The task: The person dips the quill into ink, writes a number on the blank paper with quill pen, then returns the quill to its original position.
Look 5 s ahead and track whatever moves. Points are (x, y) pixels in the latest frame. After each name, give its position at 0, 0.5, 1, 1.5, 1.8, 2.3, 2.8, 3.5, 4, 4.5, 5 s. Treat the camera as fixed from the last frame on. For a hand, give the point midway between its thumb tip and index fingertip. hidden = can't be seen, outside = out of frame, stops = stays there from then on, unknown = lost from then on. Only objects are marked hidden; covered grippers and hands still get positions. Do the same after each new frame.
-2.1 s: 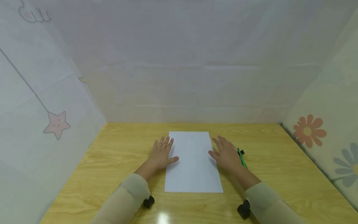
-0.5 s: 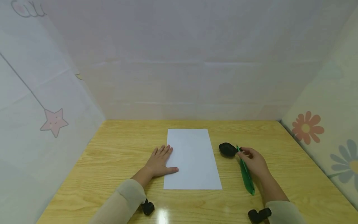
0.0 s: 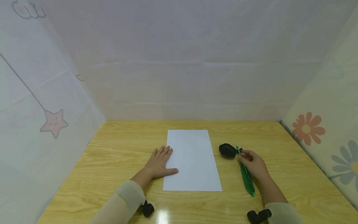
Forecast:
green feather quill pen: (245, 172) (245, 172) (245, 170) (240, 168) (239, 167) (237, 165) (236, 163) (254, 153) (259, 149) (260, 146) (258, 146)
right hand: (244, 154) (243, 155) (245, 153) (244, 149) (242, 148) (243, 146) (242, 145) (241, 146) (241, 145) (241, 146) (239, 148)

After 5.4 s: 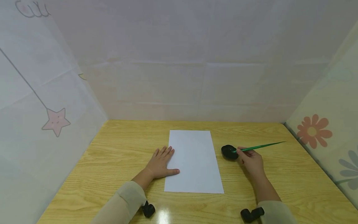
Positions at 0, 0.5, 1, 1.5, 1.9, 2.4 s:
green feather quill pen: (257, 147) (251, 146) (253, 146) (246, 145) (233, 142) (225, 139)
right hand: (241, 149) (238, 151) (238, 149) (229, 145) (219, 143) (213, 141)

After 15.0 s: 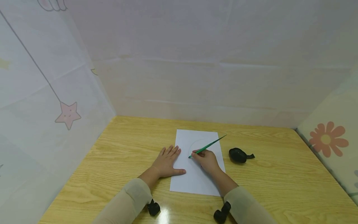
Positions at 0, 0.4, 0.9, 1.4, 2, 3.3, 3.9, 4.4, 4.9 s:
green feather quill pen: (207, 146) (207, 147) (208, 149) (208, 151) (209, 152) (213, 156) (215, 157) (217, 157) (220, 157)
right hand: (196, 154) (196, 156) (196, 158) (197, 159) (197, 161) (201, 166) (203, 167) (205, 167) (208, 167)

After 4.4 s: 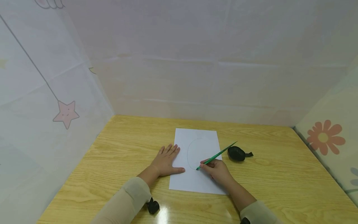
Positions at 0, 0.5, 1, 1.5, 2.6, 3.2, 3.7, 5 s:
green feather quill pen: (216, 156) (219, 155) (221, 155) (222, 154) (224, 151) (224, 149) (224, 147) (222, 144)
right hand: (204, 166) (207, 166) (208, 165) (210, 164) (212, 160) (213, 157) (212, 156) (211, 151)

